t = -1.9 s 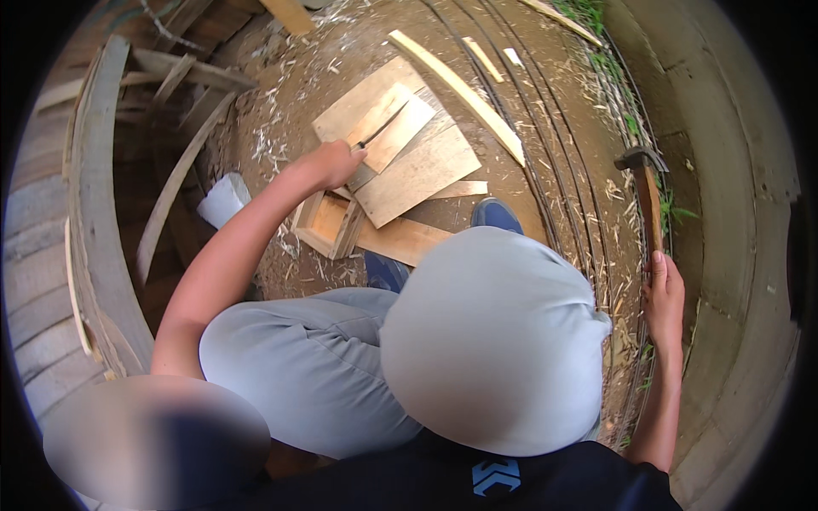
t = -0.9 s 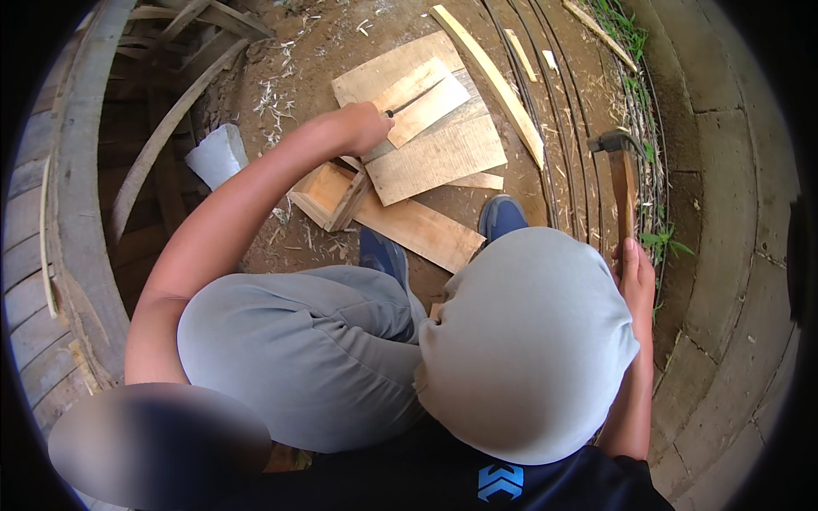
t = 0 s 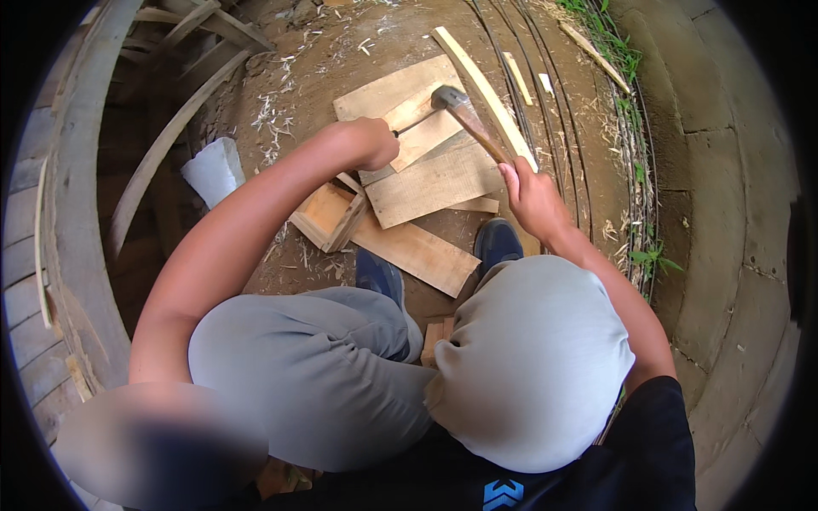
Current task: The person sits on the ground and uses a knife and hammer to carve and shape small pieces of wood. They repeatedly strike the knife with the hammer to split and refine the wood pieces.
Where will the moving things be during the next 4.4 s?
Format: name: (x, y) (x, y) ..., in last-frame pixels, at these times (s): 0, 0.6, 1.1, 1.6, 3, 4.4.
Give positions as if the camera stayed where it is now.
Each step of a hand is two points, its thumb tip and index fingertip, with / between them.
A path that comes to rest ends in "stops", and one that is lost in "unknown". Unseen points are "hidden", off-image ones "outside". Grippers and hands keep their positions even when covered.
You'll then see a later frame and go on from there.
curved knife: (409, 125) (414, 124) (418, 121) (423, 120) (418, 124) (426, 123)
claw hammer with wooden handle: (476, 129) (476, 130) (487, 117) (475, 121) (494, 136) (486, 126)
left hand: (394, 142)/(366, 150) (395, 139)/(362, 154) (394, 144)/(368, 158) (386, 142)/(371, 158) (405, 144)/(378, 155) (412, 151)/(377, 158)

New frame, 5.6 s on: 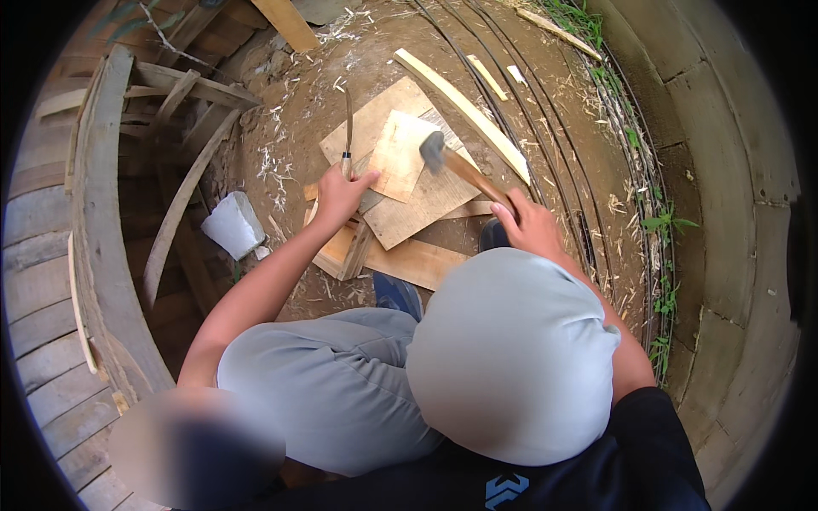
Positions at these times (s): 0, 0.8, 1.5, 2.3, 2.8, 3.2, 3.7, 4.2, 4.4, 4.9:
curved knife: (349, 138) (377, 109) (369, 99) (365, 90) (368, 86) (357, 90) (337, 79) (357, 73) (340, 67) (343, 95)
claw hammer with wooden handle: (468, 174) (448, 214) stops
small pale wood piece: (400, 156) (407, 154) (410, 146) (414, 153) (421, 148) (396, 142) (393, 124) (406, 127) (393, 128) (381, 143)
split-off pale wood piece: hidden hidden hidden hidden hidden hidden (442, 117) (419, 82) (457, 33) (417, 153)
left hand: (378, 174)/(355, 180) (385, 156)/(357, 154) (393, 144)/(377, 136) (398, 140)/(376, 131) (404, 137)/(378, 129) (392, 128)/(371, 116) (390, 114)/(372, 106) (397, 118)/(373, 102) (382, 110)/(363, 98) (369, 130)/(355, 122)
right hand: (497, 208)/(508, 208) (432, 157)/(450, 132) (407, 126)/(416, 120) (429, 122)/(409, 115) (419, 134)/(415, 105) (405, 132)/(404, 116) (436, 103)/(449, 88) (415, 91)/(423, 59) (453, 53)/(454, 32) (416, 128)/(434, 101)

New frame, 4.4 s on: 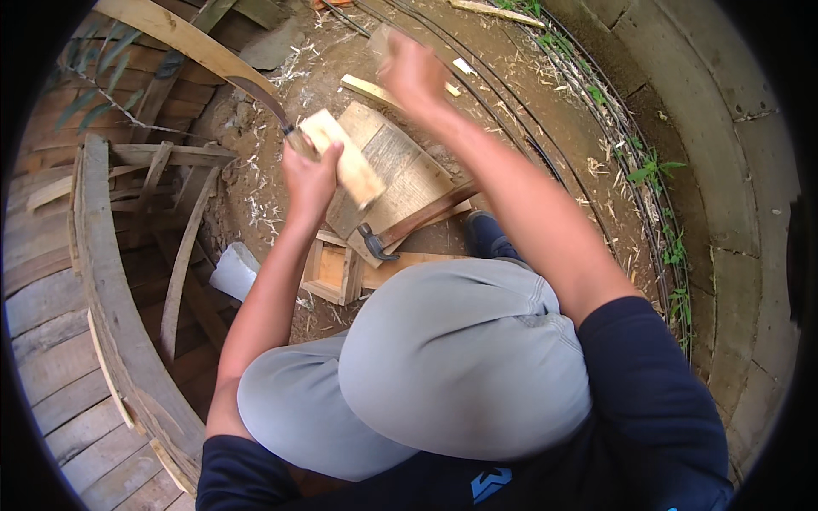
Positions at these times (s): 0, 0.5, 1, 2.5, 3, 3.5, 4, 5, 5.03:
curved knife: (280, 118) (296, 138) (313, 157) (348, 168) stops
small pale wood piece: (343, 158) (342, 172) stops
split-off pale wood piece: (385, 49) (382, 171) (374, 182) stops
left hand: (337, 141)/(318, 134) (335, 160)/(321, 155) (334, 165)/(315, 166) (429, 421)/(426, 410) (435, 433)/(434, 421) (446, 419)/(434, 410) (432, 421)/(419, 398) outside outside
right hand: (389, 68)/(385, 48) (374, 148)/(387, 118) (612, 373)/(597, 373) (431, 437)/(394, 427) (424, 397)/(366, 378) (427, 404)/(374, 379) (430, 442)/(390, 421) outside/(333, 493) outside/(337, 505)

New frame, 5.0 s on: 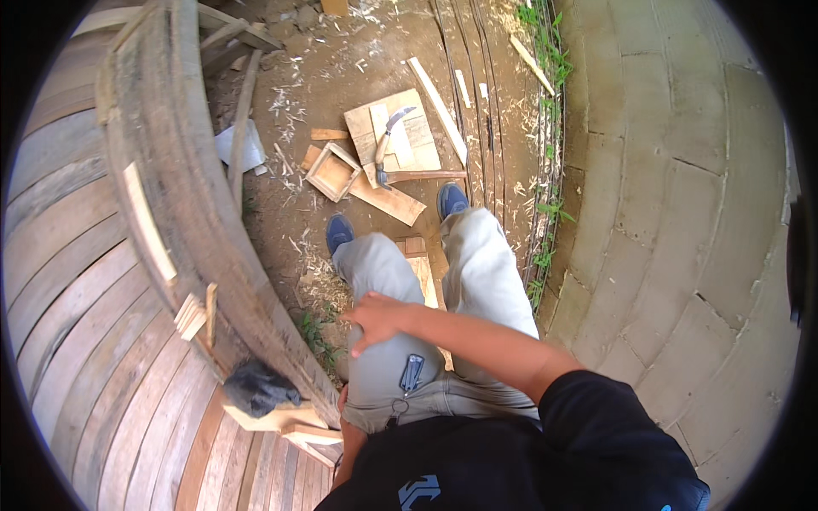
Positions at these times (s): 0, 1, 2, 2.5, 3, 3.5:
black smartphone: hidden hidden hidden hidden (320, 474) (472, 175)
left hand: (367, 399)/(363, 388) (352, 451)/(351, 440) (359, 461)/(363, 455) (367, 458)/(370, 459) (318, 498)/(320, 501) (474, 326)/(465, 306)
right hand: (360, 359)/(344, 324) (351, 417)/(334, 390) (358, 384)/(344, 371) (359, 363)/(345, 350) (315, 444)/(332, 419) (454, 213)/(453, 176)

